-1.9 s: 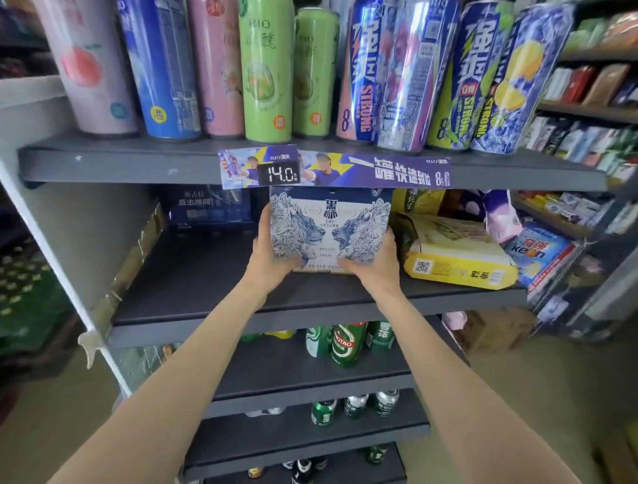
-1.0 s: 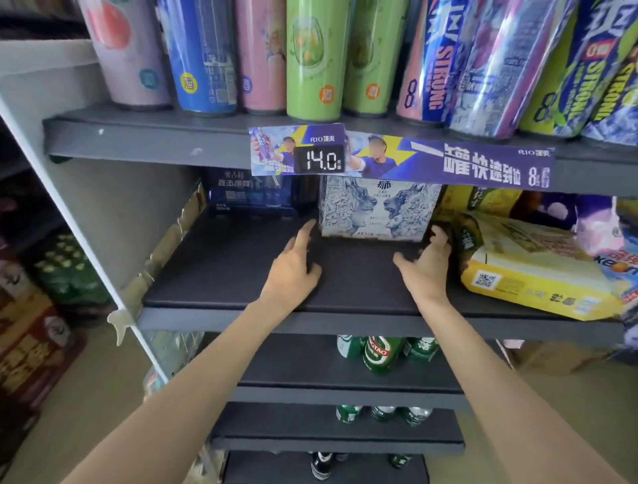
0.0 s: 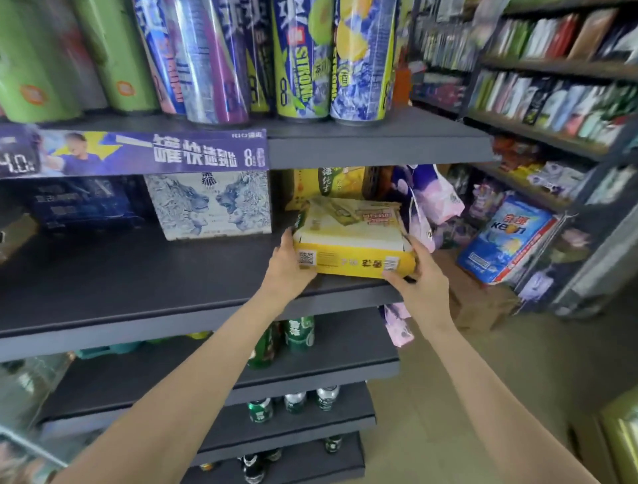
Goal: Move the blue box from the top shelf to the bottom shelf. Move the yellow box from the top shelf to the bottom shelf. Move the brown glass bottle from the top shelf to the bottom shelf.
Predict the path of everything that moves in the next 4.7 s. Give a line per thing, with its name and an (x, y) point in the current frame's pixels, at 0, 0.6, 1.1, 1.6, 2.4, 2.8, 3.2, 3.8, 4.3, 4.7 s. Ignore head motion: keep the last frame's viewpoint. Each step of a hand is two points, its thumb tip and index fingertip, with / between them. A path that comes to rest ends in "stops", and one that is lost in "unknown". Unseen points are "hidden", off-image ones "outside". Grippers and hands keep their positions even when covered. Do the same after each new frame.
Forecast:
yellow beer pack: (352, 237) (332, 205) (326, 203) (323, 202) (99, 225) (99, 225) (99, 225) (99, 225) (99, 225) hidden
left hand: (315, 267)/(289, 224) (297, 242)/(292, 206) (292, 240)/(291, 211) (282, 255)/(282, 225) outside outside outside outside outside outside
right hand: (382, 271)/(401, 234) (339, 237)/(377, 199) (343, 229)/(366, 209) (341, 232)/(364, 205) outside outside outside unknown

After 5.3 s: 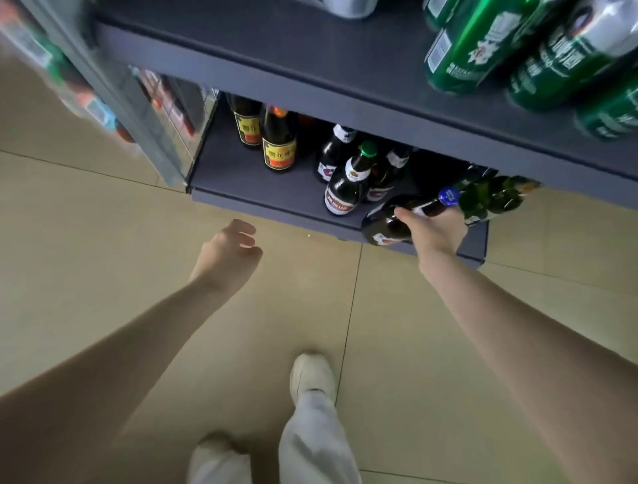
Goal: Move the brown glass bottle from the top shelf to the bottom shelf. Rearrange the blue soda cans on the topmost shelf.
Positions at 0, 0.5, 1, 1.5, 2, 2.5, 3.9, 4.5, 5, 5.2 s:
brown glass bottle with blue cap: (404, 220) (394, 208) (394, 205) (420, 197) (420, 184) (450, 179) hidden hidden hidden hidden
left hand: (248, 245)/(254, 230) (281, 249)/(284, 235) (274, 251)/(277, 237) (286, 245)/(289, 233) (304, 230)/(308, 214) (255, 190)/(266, 159) unknown
right hand: (392, 205)/(421, 202) (385, 195)/(411, 187) (387, 191)/(414, 185) (415, 181)/(443, 176) (418, 162)/(455, 155) (440, 217)/(463, 189) unknown

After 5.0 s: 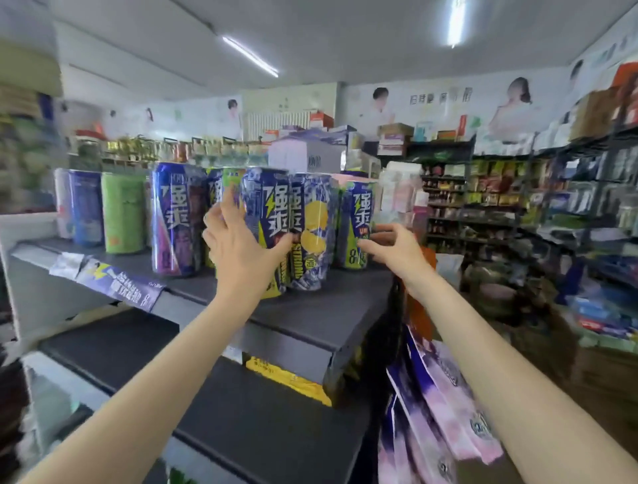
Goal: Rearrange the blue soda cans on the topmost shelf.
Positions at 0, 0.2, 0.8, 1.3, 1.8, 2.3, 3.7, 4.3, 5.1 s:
blue and green Strong can: (263, 232) (268, 231) (272, 232) (266, 233) (267, 233) (261, 233) (237, 226) (231, 226) (120, 181)
blue and yellow lemon Strong can: (310, 232) (310, 232) (310, 232) (310, 232) (310, 232) (310, 232) (272, 235) (337, 246) (312, 240)
blue and purple grape Strong can: hidden hidden (329, 221) (331, 225) (346, 228) (356, 228) hidden hidden (153, 208)
left hand: (289, 230)/(230, 180) (286, 232)/(239, 176) (311, 245)/(232, 208) (305, 244)/(235, 221) (306, 248)/(233, 217) (291, 247)/(233, 226) (246, 241)/(226, 213) (235, 251)/(224, 213) (123, 213)/(120, 174)
right hand: (353, 241)/(369, 229) (320, 246)/(332, 231) (315, 244)/(328, 228) (320, 247)/(334, 227) (335, 255)/(358, 229) (340, 246)/(367, 218) (233, 250)/(291, 208) (287, 260)/(344, 228) (256, 241)/(301, 203)

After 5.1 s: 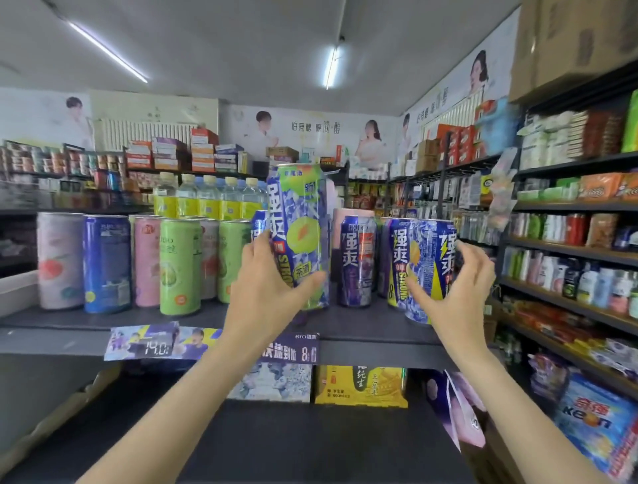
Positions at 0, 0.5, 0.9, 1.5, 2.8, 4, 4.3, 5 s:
blue and green Strong can: (299, 237) (245, 263) stops
blue and yellow lemon Strong can: (321, 254) (321, 254) (321, 254) (321, 254) (365, 262) (370, 260) stops
blue and purple grape Strong can: (290, 267) (290, 267) (290, 267) (291, 258) (289, 260) (326, 256) (333, 255) (335, 251)
left hand: (324, 269)/(275, 227) (264, 287)/(223, 261) (262, 275)/(220, 237) (305, 296)/(292, 241) (303, 294)/(284, 243) (337, 289)/(303, 240) (337, 284)/(312, 244) (336, 277)/(317, 235)
right hand: (407, 278)/(452, 245) (345, 282)/(377, 259) (340, 282)/(375, 264) (356, 281)/(378, 256) (350, 286)/(383, 266) (353, 286)/(387, 261) (357, 284)/(393, 252) (357, 281)/(394, 239)

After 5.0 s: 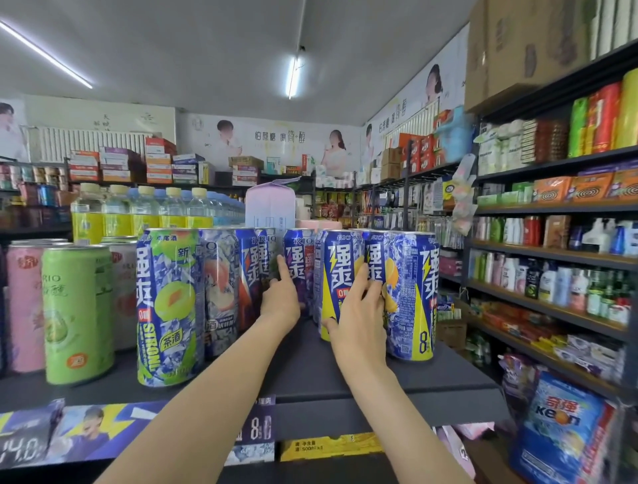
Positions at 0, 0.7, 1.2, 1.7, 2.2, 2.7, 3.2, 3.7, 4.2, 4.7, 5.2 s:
blue and green Strong can: (170, 305) (170, 305) (170, 305) (172, 302) (174, 299) (218, 292) (218, 288) (222, 286) (222, 286) (218, 288) (207, 291)
blue and pink peach Strong can: (219, 291) (219, 291) (219, 291) (219, 292) (284, 286) (287, 286) (274, 288) (264, 288) (272, 289) (273, 290) (262, 300)
blue and red Strong can: (253, 279) (253, 279) (253, 279) (253, 279) (253, 279) (253, 279) (253, 279) (253, 279) (253, 279) (253, 279) (235, 277)
left hand: (300, 302)/(276, 253) (313, 313)/(320, 269) (297, 305)/(303, 266) (194, 314)/(132, 260) (192, 342)/(144, 276) (230, 330)/(189, 271) (231, 322)/(188, 272) (237, 317)/(187, 269) (236, 315)/(185, 266) (232, 313)/(182, 263) (224, 318)/(170, 272)
right hand: (324, 309)/(366, 256) (341, 305)/(367, 254) (333, 305)/(355, 255) (200, 314)/(236, 270) (265, 301)/(303, 279) (279, 316)/(314, 266) (274, 244)/(294, 213) (278, 258)/(282, 224) (272, 262)/(289, 219) (280, 258)/(292, 214) (236, 265)/(233, 218)

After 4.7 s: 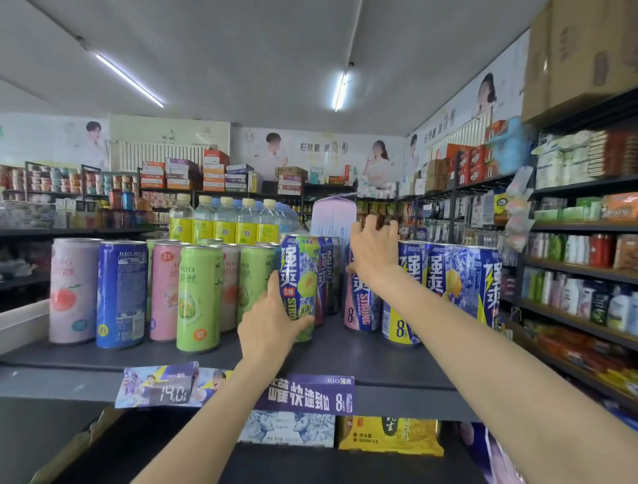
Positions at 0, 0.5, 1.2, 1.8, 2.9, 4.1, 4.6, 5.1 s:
blue and green Strong can: (298, 287) (290, 290) (286, 288) (301, 290) (364, 296) (364, 297) (363, 295) (322, 282)
blue and red Strong can: (323, 279) (319, 279) (347, 289) (380, 299) (413, 303) (413, 311) (413, 311) (415, 306)
left hand: (311, 310)/(272, 265) (306, 313)/(264, 272) (301, 314)/(262, 276) (313, 321)/(276, 273) (359, 291)/(347, 277) (334, 287)/(321, 234) (366, 326)/(357, 281) (339, 301)/(307, 260)
right hand: (348, 265)/(360, 228) (311, 270)/(309, 229) (326, 272)/(334, 232) (362, 282)/(374, 235) (393, 268)/(407, 245) (365, 284)/(346, 232) (376, 272)/(372, 235) (381, 273)/(395, 245)

